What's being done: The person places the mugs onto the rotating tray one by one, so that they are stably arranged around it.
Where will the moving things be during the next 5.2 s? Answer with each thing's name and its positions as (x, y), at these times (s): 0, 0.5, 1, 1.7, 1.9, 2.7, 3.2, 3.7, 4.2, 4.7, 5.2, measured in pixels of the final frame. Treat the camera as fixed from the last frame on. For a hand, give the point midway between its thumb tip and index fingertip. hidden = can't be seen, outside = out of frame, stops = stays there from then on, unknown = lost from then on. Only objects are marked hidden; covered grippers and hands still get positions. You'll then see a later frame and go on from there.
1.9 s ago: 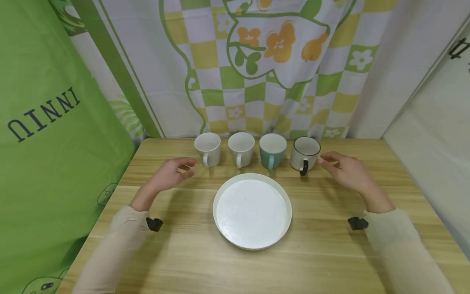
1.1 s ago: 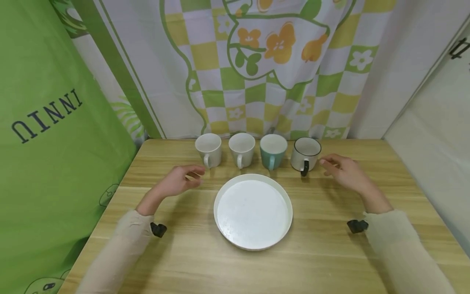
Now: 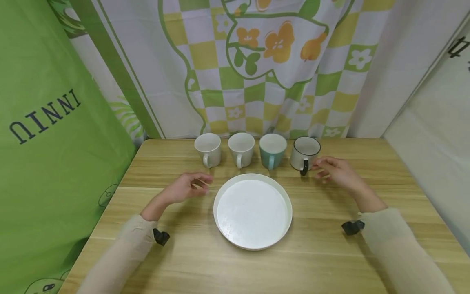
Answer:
left hand: (213, 185) (216, 189) (220, 193) stops

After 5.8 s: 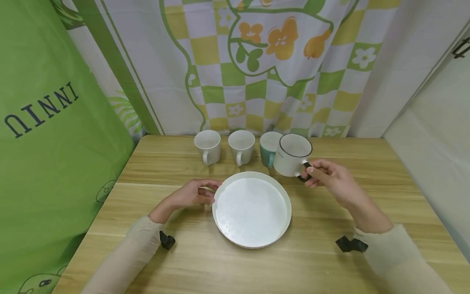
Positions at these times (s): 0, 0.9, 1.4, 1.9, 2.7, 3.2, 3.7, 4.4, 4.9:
white mug with black rim and handle: (292, 155) (269, 166) (257, 172) (246, 177) (237, 181) (236, 184) stops
right hand: (308, 169) (288, 181) (276, 185) (265, 188) (257, 192) (257, 195) (257, 188) (258, 178) (261, 176)

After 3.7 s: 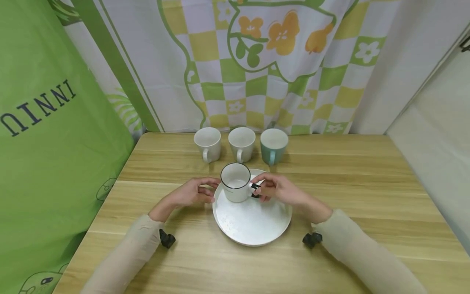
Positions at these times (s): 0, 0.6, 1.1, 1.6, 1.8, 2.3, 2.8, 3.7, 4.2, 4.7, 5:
right hand: (258, 186) (258, 176) (262, 174) (259, 170) (258, 170) (261, 168) (266, 166) (277, 160) (278, 159) (279, 159) (284, 158)

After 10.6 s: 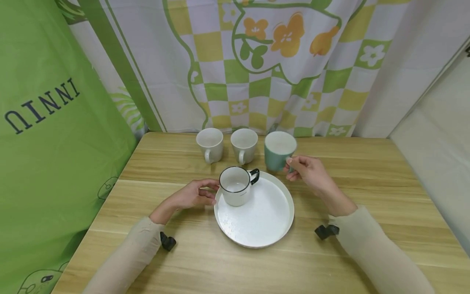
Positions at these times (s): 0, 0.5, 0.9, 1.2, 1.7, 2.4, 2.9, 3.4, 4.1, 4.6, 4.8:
teal mug with white interior: (280, 151) (279, 153) (279, 155) (279, 158) (278, 164) (274, 174) (272, 179) (269, 182) stops
right hand: (289, 163) (290, 167) (291, 170) (291, 174) (292, 181) (290, 189) (289, 194) (286, 197) (284, 195) (286, 192) (287, 190)

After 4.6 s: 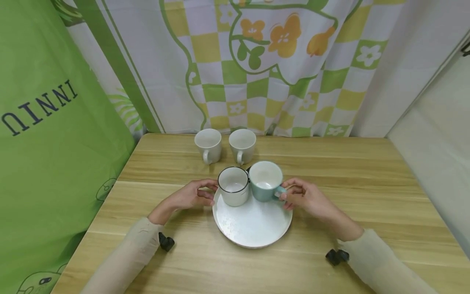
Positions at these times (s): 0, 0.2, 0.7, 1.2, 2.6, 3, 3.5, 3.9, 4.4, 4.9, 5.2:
left hand: (221, 193) (221, 193) (221, 194) (220, 194) (220, 190) (219, 186) (216, 178) (212, 171) (207, 163) (206, 158) (206, 157)
right hand: (284, 192) (285, 190) (287, 184) (288, 181) (288, 179) (290, 181) (293, 185) (294, 190) (293, 195) (292, 199) (291, 200)

